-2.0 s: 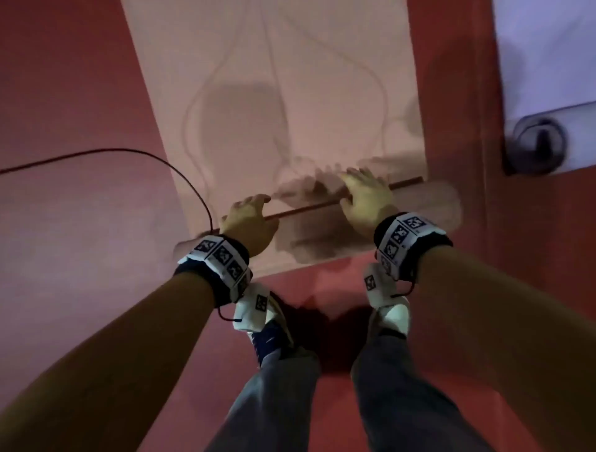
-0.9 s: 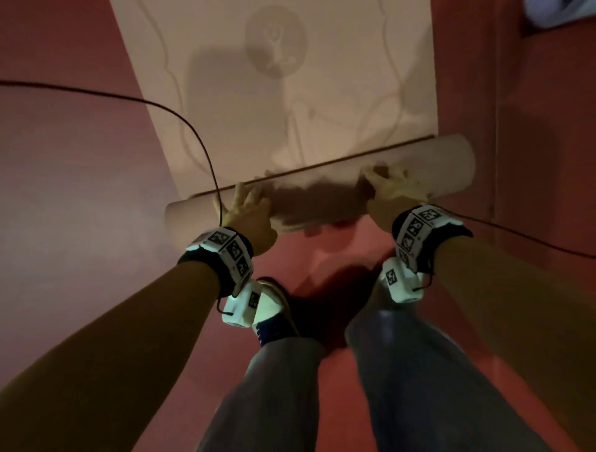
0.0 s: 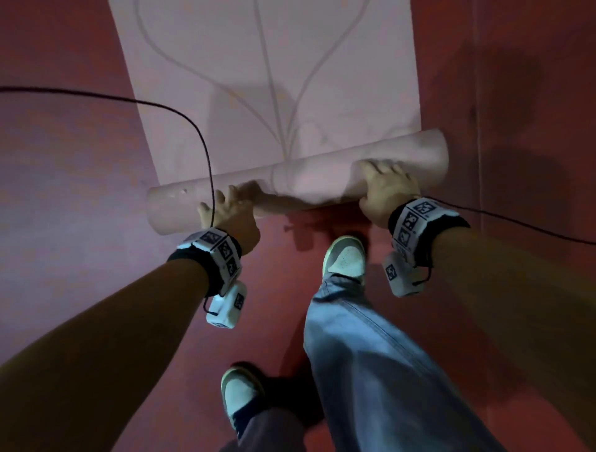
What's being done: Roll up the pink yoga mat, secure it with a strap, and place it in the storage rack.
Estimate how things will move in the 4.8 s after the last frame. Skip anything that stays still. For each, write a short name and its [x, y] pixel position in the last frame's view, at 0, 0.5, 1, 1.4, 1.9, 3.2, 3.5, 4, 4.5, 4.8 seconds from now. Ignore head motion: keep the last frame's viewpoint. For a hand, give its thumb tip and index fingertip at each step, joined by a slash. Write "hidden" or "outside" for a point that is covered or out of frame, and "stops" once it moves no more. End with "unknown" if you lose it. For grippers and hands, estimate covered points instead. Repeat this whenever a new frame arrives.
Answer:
pink yoga mat: [303, 180] [298, 225] [301, 233] [309, 243] [315, 260] [313, 265] [313, 270] stops
left hand: [247, 226]/[247, 205] [254, 266]/[254, 237] [272, 247]/[255, 231] [277, 264]/[262, 238] [287, 279]/[267, 257] [262, 280]/[251, 271] [264, 285]/[252, 278] [272, 293]/[264, 281] [267, 285]/[262, 274] [268, 283]/[266, 275]
right hand: [368, 198]/[364, 167] [347, 248]/[344, 212] [329, 234]/[336, 203] [334, 259]/[335, 221] [349, 262]/[347, 244] [353, 269]/[353, 253] [352, 271]/[353, 257] [351, 272]/[355, 266] [351, 269]/[350, 261] [354, 268]/[352, 261]

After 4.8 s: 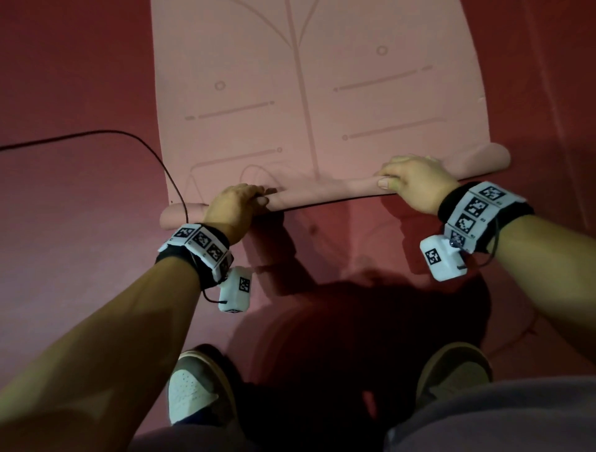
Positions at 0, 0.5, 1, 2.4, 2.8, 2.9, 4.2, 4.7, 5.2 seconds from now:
pink yoga mat: [324, 192] [327, 194] [328, 194] [327, 179] [329, 185] [330, 185] [330, 171] [336, 185] [339, 186]
left hand: [263, 198]/[262, 195] [264, 196]/[257, 199] [266, 199]/[258, 197] [261, 206]/[261, 189] [266, 196]/[267, 187] [265, 196]/[265, 187] [265, 202]/[266, 174] [275, 202]/[277, 182] [289, 206]/[286, 187]
right hand: [379, 181]/[376, 181] [380, 181]/[382, 177] [381, 184]/[381, 183] [378, 194]/[381, 165] [382, 188]/[382, 167] [378, 189]/[383, 164] [389, 186]/[383, 147] [398, 187]/[381, 160] [395, 196]/[389, 162]

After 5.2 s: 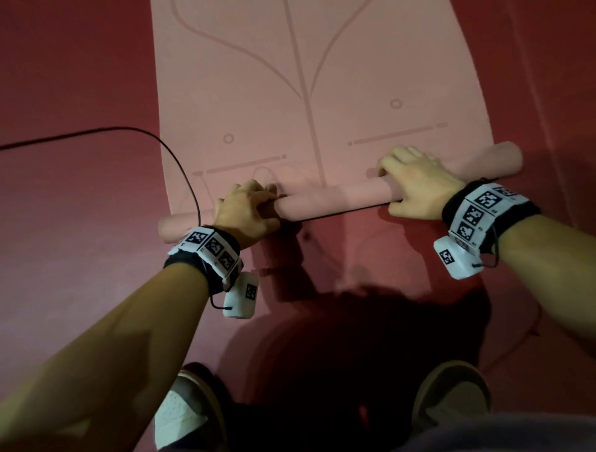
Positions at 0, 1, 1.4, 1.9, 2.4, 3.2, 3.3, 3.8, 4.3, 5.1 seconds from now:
pink yoga mat: [332, 199] [331, 184] [330, 181] [329, 172] [328, 163] [320, 151] [318, 151] [311, 153] [313, 184] [317, 188]
left hand: [281, 220]/[279, 200] [276, 196]/[274, 182] [279, 208]/[272, 185] [269, 189]/[269, 171] [264, 169]/[265, 166] [277, 183]/[279, 148] [275, 185]/[280, 146] [273, 171]/[277, 147] [273, 206]/[283, 190] [287, 209]/[290, 185]
right hand: [389, 210]/[383, 176] [385, 177]/[389, 168] [386, 170]/[386, 155] [392, 174]/[384, 149] [392, 155]/[382, 143] [384, 156]/[363, 116] [377, 164]/[360, 124] [360, 176]/[327, 124] [365, 192]/[333, 164] [352, 202]/[336, 179]

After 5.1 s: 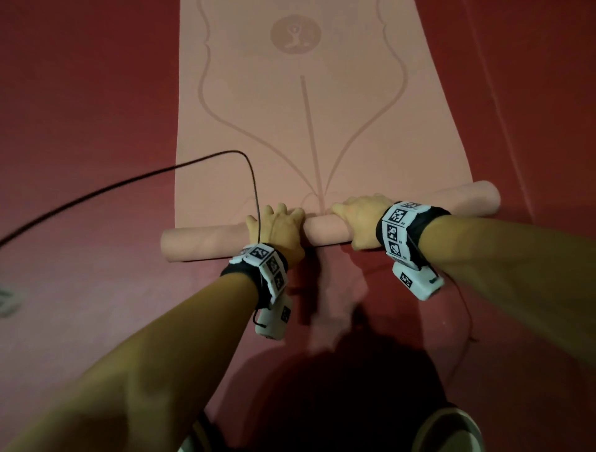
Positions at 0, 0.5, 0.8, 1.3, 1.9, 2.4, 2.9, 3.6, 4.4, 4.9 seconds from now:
pink yoga mat: [324, 229] [326, 220] [325, 212] [324, 201] [324, 188] [320, 178] [327, 204] [337, 243] [334, 228] [333, 220]
left hand: [295, 246]/[299, 224] [303, 246]/[306, 213] [305, 224]/[306, 205] [306, 217]/[308, 191] [312, 199]/[306, 178] [304, 204]/[299, 173] [305, 220]/[306, 194] [315, 257]/[315, 237] [315, 244]/[314, 229] [315, 233]/[314, 209]
right hand: [356, 245]/[342, 221] [351, 233]/[336, 209] [361, 227]/[337, 197] [353, 218]/[333, 185] [347, 206]/[335, 171] [342, 196]/[334, 166] [352, 224]/[343, 195] [370, 261]/[350, 226] [358, 248]/[346, 212] [358, 244]/[345, 208]

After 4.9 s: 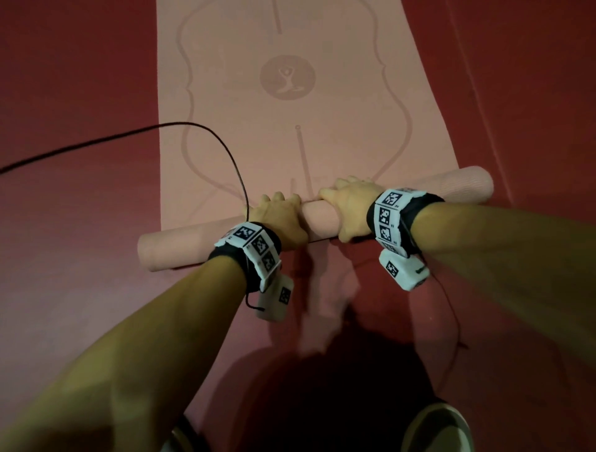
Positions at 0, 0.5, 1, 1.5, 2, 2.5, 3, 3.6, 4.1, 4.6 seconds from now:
pink yoga mat: [317, 219] [314, 207] [313, 198] [311, 188] [309, 179] [307, 175] [307, 191] [319, 243] [319, 236] [315, 228]
left hand: [299, 233]/[298, 208] [296, 232]/[291, 199] [303, 208]/[291, 190] [292, 199]/[288, 177] [286, 198]/[279, 169] [280, 202]/[277, 163] [273, 212]/[278, 181] [284, 275]/[288, 236] [292, 273]/[285, 225] [290, 261]/[286, 227]
right hand: [342, 243]/[329, 206] [335, 232]/[324, 196] [333, 221]/[325, 182] [344, 206]/[328, 170] [336, 200]/[318, 159] [337, 193]/[321, 152] [339, 209]/[322, 172] [359, 262]/[337, 227] [362, 259]/[334, 219] [355, 249]/[335, 209]

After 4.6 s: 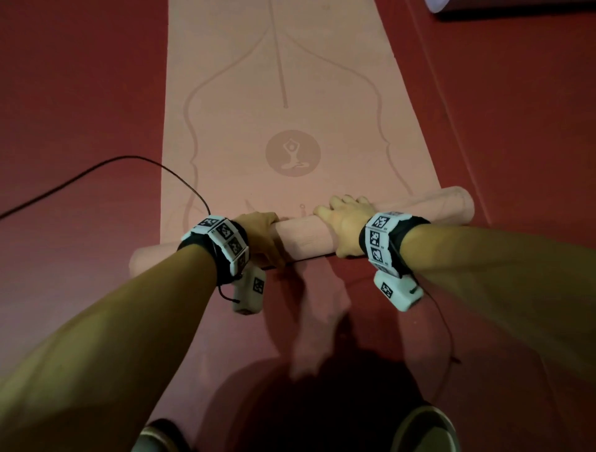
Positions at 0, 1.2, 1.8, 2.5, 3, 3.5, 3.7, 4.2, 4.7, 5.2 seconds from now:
pink yoga mat: [304, 237] [300, 215] [298, 204] [299, 199] [312, 254] [311, 255] [311, 251] [307, 243] [307, 231] [307, 221]
left hand: [280, 268]/[276, 236] [276, 247]/[277, 203] [274, 235]/[270, 193] [275, 228]/[269, 191] [288, 289]/[286, 253] [290, 289]/[287, 244] [292, 292]/[290, 239] [291, 279]/[291, 231] [288, 269]/[289, 229] [289, 258]/[284, 213]
right hand: [341, 256]/[323, 219] [332, 235]/[316, 194] [328, 225]/[313, 181] [326, 219]/[314, 181] [350, 273]/[317, 232] [334, 279]/[314, 234] [334, 273]/[322, 233] [330, 267]/[313, 219] [334, 259]/[312, 202] [332, 243]/[314, 199]

